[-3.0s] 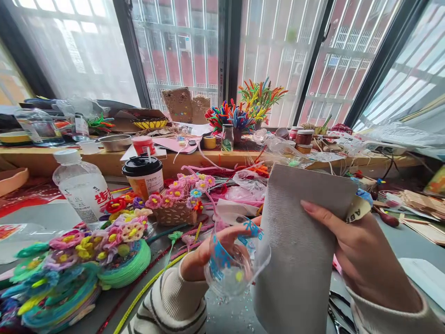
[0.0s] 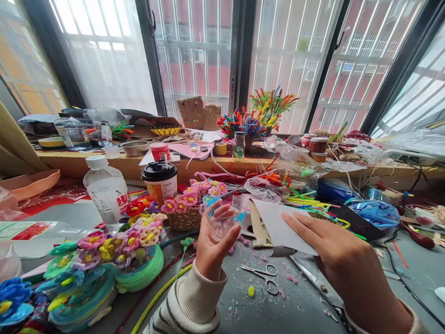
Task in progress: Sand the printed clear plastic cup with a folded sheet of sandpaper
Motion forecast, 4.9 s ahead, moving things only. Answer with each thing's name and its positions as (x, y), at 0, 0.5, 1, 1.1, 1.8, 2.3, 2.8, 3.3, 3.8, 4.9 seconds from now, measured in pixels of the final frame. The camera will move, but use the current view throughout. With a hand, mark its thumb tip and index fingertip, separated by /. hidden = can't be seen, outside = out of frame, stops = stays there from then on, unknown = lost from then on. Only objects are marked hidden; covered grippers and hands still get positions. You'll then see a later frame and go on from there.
clear plastic cup with blue print: (224, 220) (222, 219) (225, 221) (225, 220) (224, 221) (226, 220) (227, 220) (237, 223) (233, 218) (225, 235)
folded gray sandpaper sheet: (282, 227) (276, 240) (278, 227) (278, 228) (272, 233) (279, 224) (281, 241) (301, 213) (291, 216) (278, 246)
left hand: (239, 224)/(220, 204) (238, 224)/(219, 204) (240, 223)/(220, 204) (239, 223)/(219, 204) (240, 224)/(218, 204) (240, 224)/(218, 205) (236, 224)/(223, 210) (229, 228)/(231, 206) (209, 211)/(232, 208) (218, 213)/(244, 228)
right hand: (316, 240)/(285, 218) (310, 249)/(282, 225) (307, 240)/(280, 220) (310, 240)/(282, 219) (306, 243)/(280, 221) (313, 239)/(283, 216) (314, 237)/(288, 218) (319, 226)/(299, 206) (306, 228)/(288, 212) (298, 246)/(273, 227)

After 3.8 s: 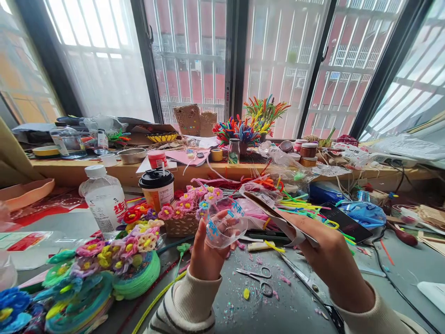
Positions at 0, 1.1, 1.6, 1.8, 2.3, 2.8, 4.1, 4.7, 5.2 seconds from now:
clear plastic cup with blue print: (226, 223) (219, 239) (222, 238) (219, 235) (226, 238) (226, 242) (233, 227) (235, 224) (240, 232)
folded gray sandpaper sheet: (280, 219) (267, 248) (268, 235) (274, 249) (282, 230) (277, 228) (311, 225) (306, 233) (367, 195)
left hand: (203, 217)/(225, 214) (212, 219)/(237, 232) (208, 221)/(235, 233) (209, 220)/(237, 232) (211, 219)/(239, 233) (212, 220)/(240, 233) (212, 226)/(234, 217) (224, 231)/(230, 207) (219, 224)/(245, 221)
right hand: (293, 230)/(277, 215) (286, 246)/(263, 229) (291, 242)/(269, 225) (292, 244)/(269, 228) (297, 237)/(276, 220) (296, 237)/(275, 218) (315, 214)/(310, 203) (315, 213)/(309, 202) (343, 209)/(350, 197)

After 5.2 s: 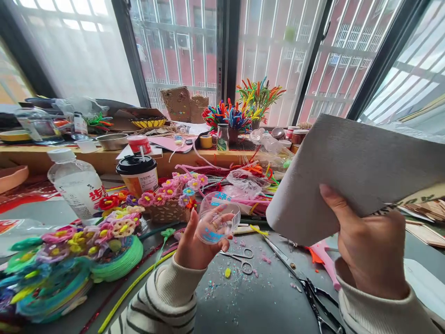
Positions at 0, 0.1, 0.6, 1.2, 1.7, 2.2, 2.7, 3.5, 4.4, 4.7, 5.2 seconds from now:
clear plastic cup with blue print: (218, 218) (220, 219) (215, 224) (212, 222) (203, 221) (204, 221) (205, 226) (201, 216) (209, 207) (206, 204) (204, 205)
folded gray sandpaper sheet: (344, 179) (319, 191) (244, 214) (244, 216) (236, 233) (244, 232) (243, 231) (269, 197) (263, 200) stops
left hand: (195, 210)/(225, 207) (198, 211)/(225, 207) (208, 221)/(214, 201) (206, 224)/(211, 202) (210, 226)/(211, 203) (213, 231)/(213, 204) (215, 235)/(216, 204) (176, 208)/(218, 204) (190, 208)/(209, 198) (188, 204)/(214, 207) (181, 200)/(214, 204)
right hand: (319, 193)/(329, 182) (305, 199)/(314, 182) (265, 223)/(244, 204) (269, 224)/(247, 206) (263, 229)/(243, 210) (269, 227)/(248, 209) (270, 225)/(247, 208) (289, 211)/(270, 188) (280, 214)/(264, 193) (278, 214)/(265, 193) (277, 214)/(263, 194)

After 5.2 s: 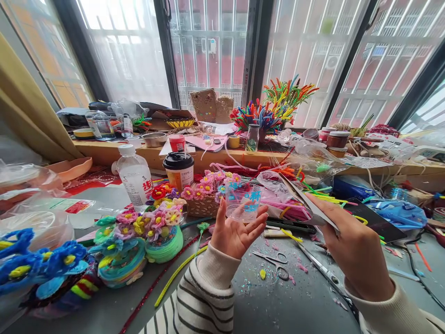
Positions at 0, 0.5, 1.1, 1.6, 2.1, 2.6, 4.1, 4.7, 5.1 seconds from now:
clear plastic cup with blue print: (243, 201) (256, 208) (248, 206) (239, 199) (232, 196) (233, 200) (245, 203) (243, 202) (239, 201)
folded gray sandpaper sheet: (308, 202) (308, 204) (292, 218) (285, 223) (286, 223) (282, 225) (291, 228) stops
left hand: (224, 195)/(250, 201) (239, 204)/(251, 193) (249, 208)/(241, 193) (246, 205)/(229, 190) (239, 202)/(218, 190) (247, 209)/(217, 193) (254, 215)/(230, 194) (252, 213)/(228, 194) (249, 211)/(226, 194)
right hand: (324, 218)/(309, 196) (325, 218)/(308, 196) (311, 225)/(297, 205) (303, 230)/(286, 212) (310, 230)/(287, 212) (306, 234)/(282, 213) (307, 236)/(282, 219) (304, 238)/(279, 219) (311, 234)/(284, 218)

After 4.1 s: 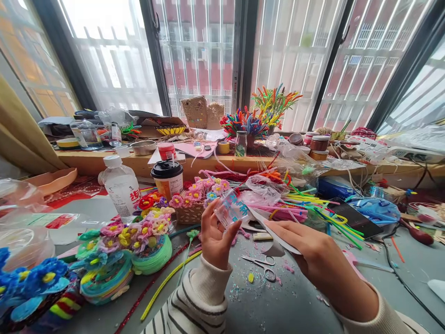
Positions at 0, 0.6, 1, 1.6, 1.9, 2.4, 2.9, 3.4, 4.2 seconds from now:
clear plastic cup with blue print: (230, 210) (229, 209) (225, 209) (224, 209) (227, 210) (238, 212) (245, 222) (245, 218) (234, 220)
folded gray sandpaper sheet: (273, 232) (272, 232) (273, 229) (268, 232) (285, 213) (285, 212) (285, 212) (282, 210) (281, 217)
left hand: (239, 221)/(216, 202) (237, 220)/(215, 201) (234, 218)/(212, 202) (231, 215)/(209, 202) (220, 211)/(218, 208) (240, 218)/(230, 213) (236, 215)/(244, 215) (236, 214)/(246, 214) (245, 223)/(235, 209)
right hand: (287, 238)/(265, 223) (285, 241)/(262, 224) (292, 237)/(268, 223) (286, 240)/(261, 225) (305, 227)/(281, 208) (306, 226)/(285, 207) (305, 229)/(282, 208) (307, 228)/(281, 207) (303, 226)/(280, 209)

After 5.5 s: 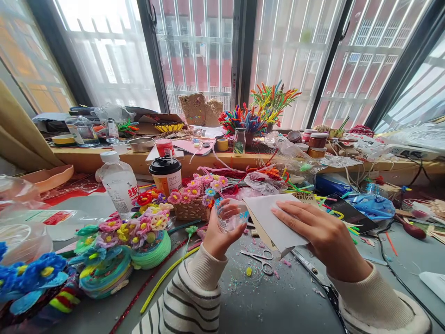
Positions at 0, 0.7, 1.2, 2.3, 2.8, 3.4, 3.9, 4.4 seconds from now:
clear plastic cup with blue print: (232, 214) (233, 216) (235, 217) (243, 222) (245, 222) (245, 224) (244, 231) (240, 225)
folded gray sandpaper sheet: (277, 221) (276, 220) (288, 213) (290, 214) (291, 205) (294, 203) (275, 218) (277, 220)
left hand: (248, 224)/(230, 202) (250, 227)/(233, 203) (248, 227)/(232, 202) (256, 241)/(243, 208) (254, 242)/(244, 209) (255, 247)/(246, 212) (256, 253)/(252, 219) (252, 247)/(246, 215)
right hand: (293, 224)/(273, 212) (295, 220)/(276, 210) (301, 217)/(283, 202) (300, 218)/(283, 203) (309, 215)/(285, 199) (312, 216)/(288, 197) (308, 221)/(281, 211) (308, 225)/(279, 208)

